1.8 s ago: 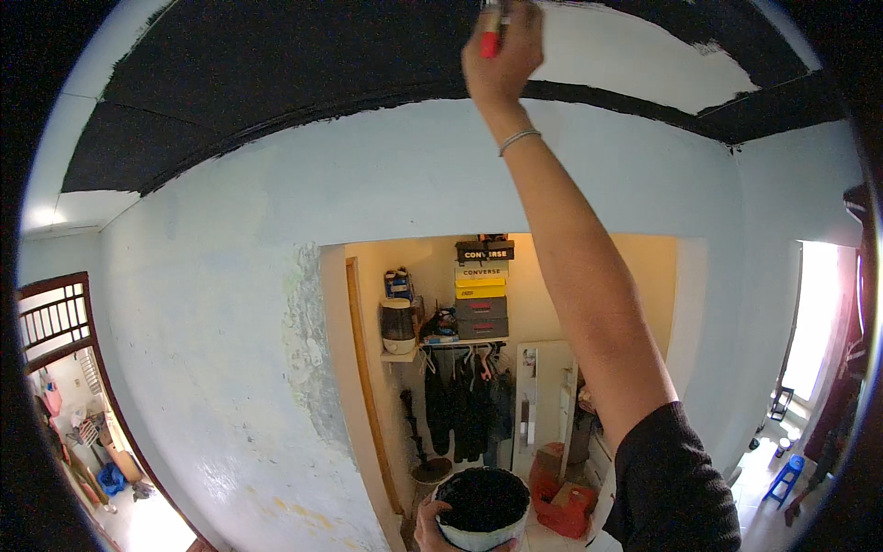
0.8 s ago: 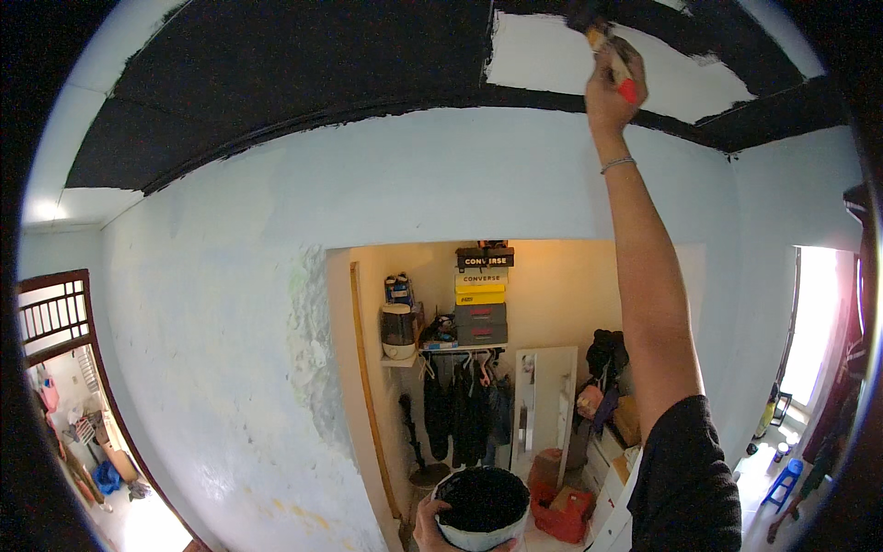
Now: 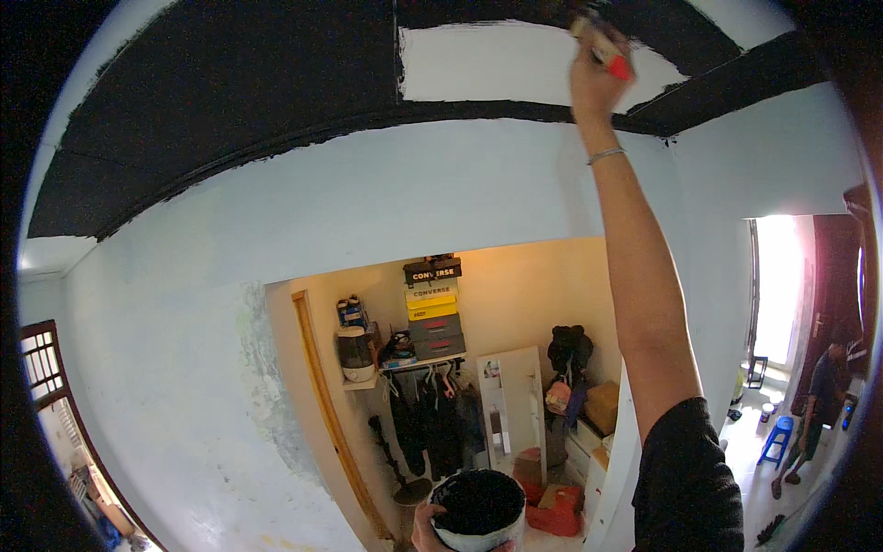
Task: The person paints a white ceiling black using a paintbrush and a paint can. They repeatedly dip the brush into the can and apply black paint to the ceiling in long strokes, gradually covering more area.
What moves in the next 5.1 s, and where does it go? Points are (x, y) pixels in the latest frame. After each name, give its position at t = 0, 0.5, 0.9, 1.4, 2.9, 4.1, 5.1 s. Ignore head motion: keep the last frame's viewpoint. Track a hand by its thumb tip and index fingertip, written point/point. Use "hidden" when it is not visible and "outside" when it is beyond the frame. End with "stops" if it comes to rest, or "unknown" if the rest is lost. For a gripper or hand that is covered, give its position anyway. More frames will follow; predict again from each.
wooden paintbrush with red handle tip: (590, 33) (496, 20) (643, 36) (620, 34) (504, 36) (663, 51) (472, 9)
white can of black paint: (477, 509) (485, 507) (484, 508) (487, 506) (505, 503) (494, 500) (489, 506)
left hand: outside/(441, 501) outside/(449, 500) outside/(451, 503) (509, 545)/(444, 495) (528, 544)/(472, 500) (516, 538)/(457, 492) (513, 546)/(452, 500)
right hand: (584, 27)/(592, 25) (491, 13)/(496, 4) (638, 28)/(641, 31) (600, 27)/(611, 23) (499, 31)/(506, 23) (645, 34)/(655, 33) outside

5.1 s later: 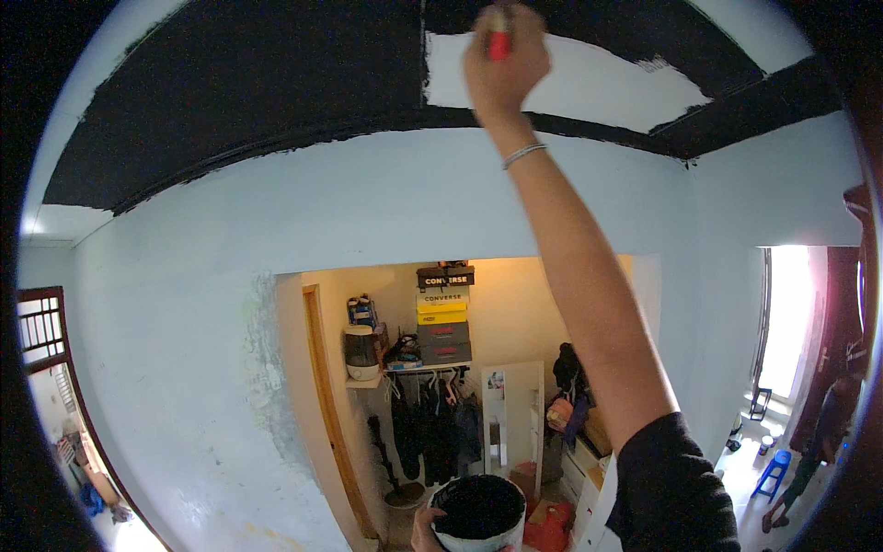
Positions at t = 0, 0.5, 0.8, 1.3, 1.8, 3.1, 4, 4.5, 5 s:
wooden paintbrush with red handle tip: (499, 19) (542, 33) (531, 22) (494, 35) (523, 20) (619, 393) (641, 499) (650, 495) (685, 480)
white can of black paint: (477, 513) (454, 518) (451, 520) (439, 522) (440, 523) (489, 541) (617, 521) (628, 515) (637, 506)
left hand: outside/(440, 504) outside/(415, 503) outside/(418, 516) outside/(405, 517) outside/(404, 511) outside/(458, 536) (616, 541)/(597, 522) (640, 543)/(616, 513) (650, 534)/(625, 503)
right hand: (499, 10)/(506, 6) (519, 24)/(530, 20) (505, 16)/(515, 14) (487, 29)/(498, 27) (507, 21)/(517, 20) (630, 387)/(638, 384) (632, 503)/(642, 500) (643, 499)/(653, 490) (690, 477)/(697, 467)

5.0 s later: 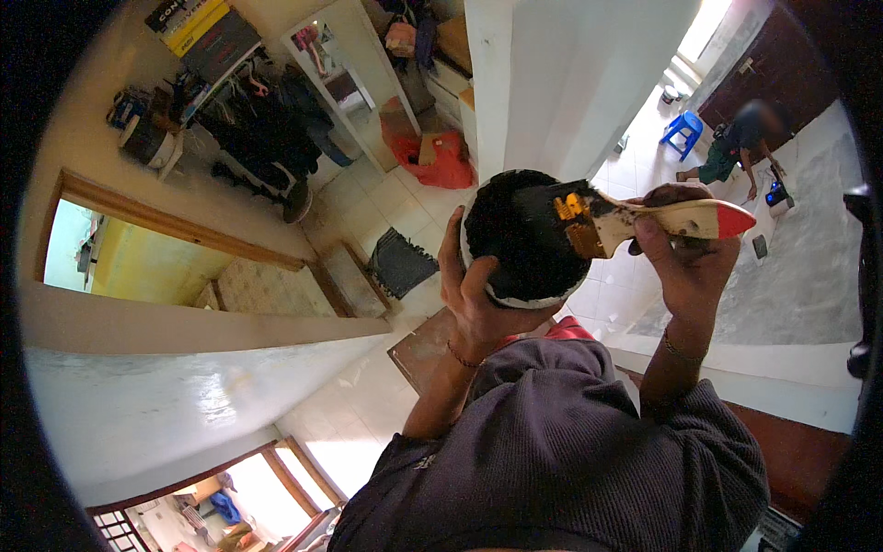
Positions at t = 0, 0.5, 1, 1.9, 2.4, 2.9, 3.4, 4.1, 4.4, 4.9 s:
wooden paintbrush with red handle tip: (621, 219) (654, 237) (626, 250) (644, 274) (643, 270) (644, 251) (631, 242) (573, 184) (541, 173) (459, 192)
white can of black paint: (526, 240) (535, 251) (538, 251) (555, 262) (564, 253) (560, 246) (556, 239) (473, 245) (429, 262) (361, 300)
left hand: (561, 284)/(497, 250) (568, 300)/(506, 254) (572, 293)/(515, 255) (573, 310)/(528, 267) (585, 303)/(540, 258) unknown
right hand: (631, 218)/(645, 193) (662, 242)/(691, 203) (638, 257)/(657, 232) (629, 285)/(644, 270) (637, 268)/(649, 255) (646, 254)/(663, 238) (636, 236)/(645, 226) (603, 160)/(593, 159) (575, 162)/(574, 138) (471, 189)/(478, 144)

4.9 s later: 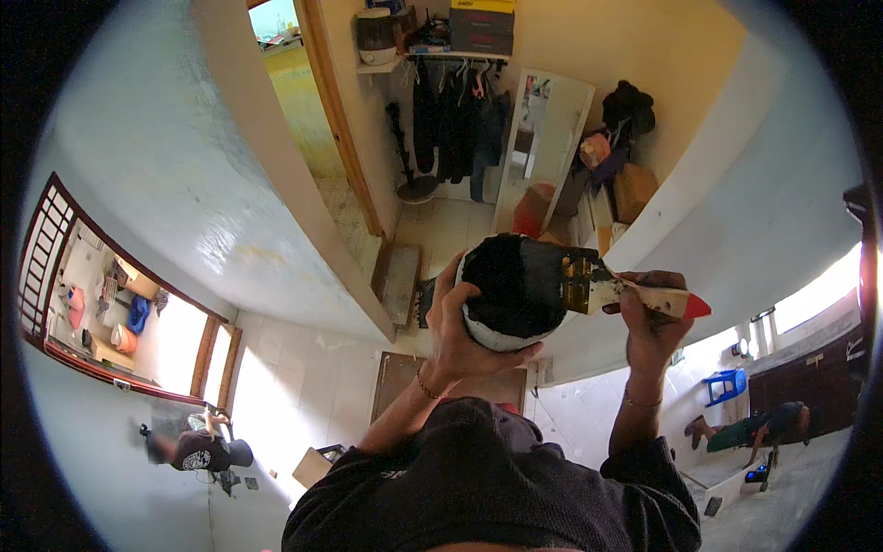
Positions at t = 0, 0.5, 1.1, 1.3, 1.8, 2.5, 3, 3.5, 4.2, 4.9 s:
wooden paintbrush with red handle tip: (610, 287) (561, 208) hidden hidden hidden hidden hidden hidden hidden hidden
white can of black paint: (508, 293) (455, 255) (442, 241) (445, 234) (334, 263) (322, 268) (322, 268) (326, 272) (336, 279) (365, 263)
left hand: (536, 341)/(483, 283) (477, 310)/(418, 240) (448, 276)/(425, 226) (438, 271)/(431, 230) (352, 315)/(296, 230) (344, 324)/(282, 242) (342, 323)/(288, 238) (343, 325)/(292, 241) (351, 339)/(305, 247) (378, 322)/(338, 235)
right hand: (618, 290)/(636, 273) (595, 224)/(582, 205) unknown

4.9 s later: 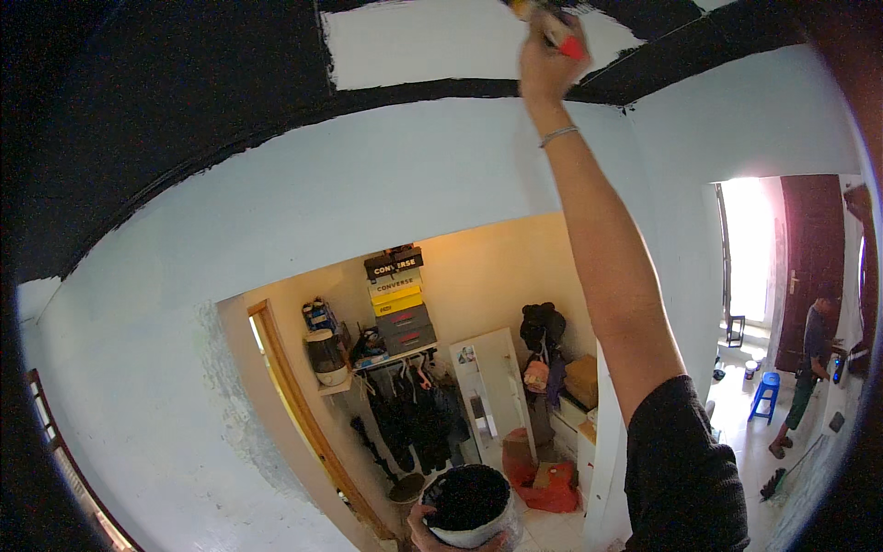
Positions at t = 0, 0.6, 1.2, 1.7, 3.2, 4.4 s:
wooden paintbrush with red handle tip: (542, 19) (636, 52) (628, 68) (648, 75) (624, 61) (611, 48)
white can of black paint: (466, 505) (520, 457) (538, 441) (502, 470) (543, 436) (533, 441)
left hand: (497, 534)/(435, 498) (548, 481)/(488, 456) (555, 464)/(498, 444) (513, 496)/(492, 472) (567, 458)/(511, 434) (556, 466)/(501, 446)
right hand: (531, 11)/(541, 13) (638, 45)/(641, 49) (628, 61)/(630, 63) (642, 66)/(644, 66) (617, 58)/(620, 56) (607, 43)/(611, 45)

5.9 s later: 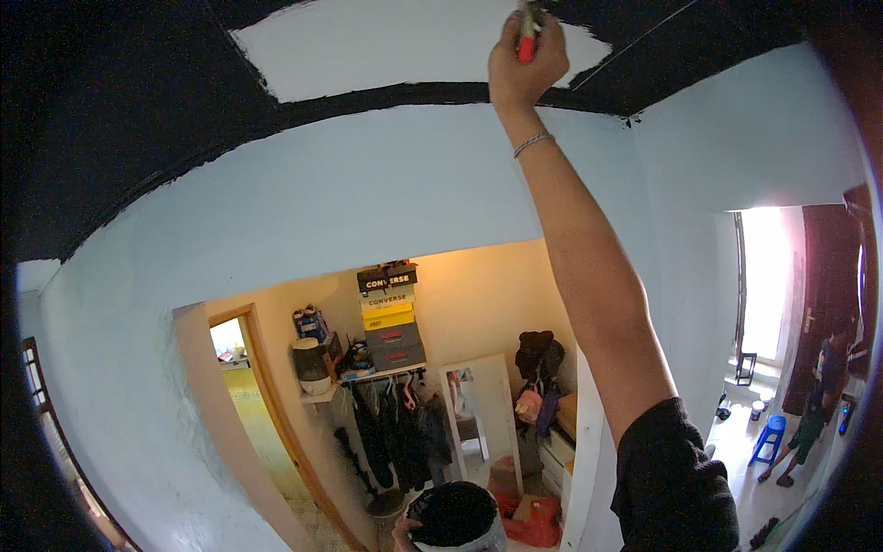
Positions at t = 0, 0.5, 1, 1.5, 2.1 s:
wooden paintbrush with red handle tip: (527, 21) (612, 39) (471, 25) (575, 22) (626, 52)
white can of black paint: (455, 517) (434, 518) (425, 523) stops
left hand: (476, 545)/(410, 515) (460, 551)/(398, 515) outside/(385, 517) stops
right hand: (517, 15)/(527, 17) (609, 33)/(616, 35) (460, 20)/(466, 9) (562, 21)/(574, 13) (605, 35)/(617, 36)

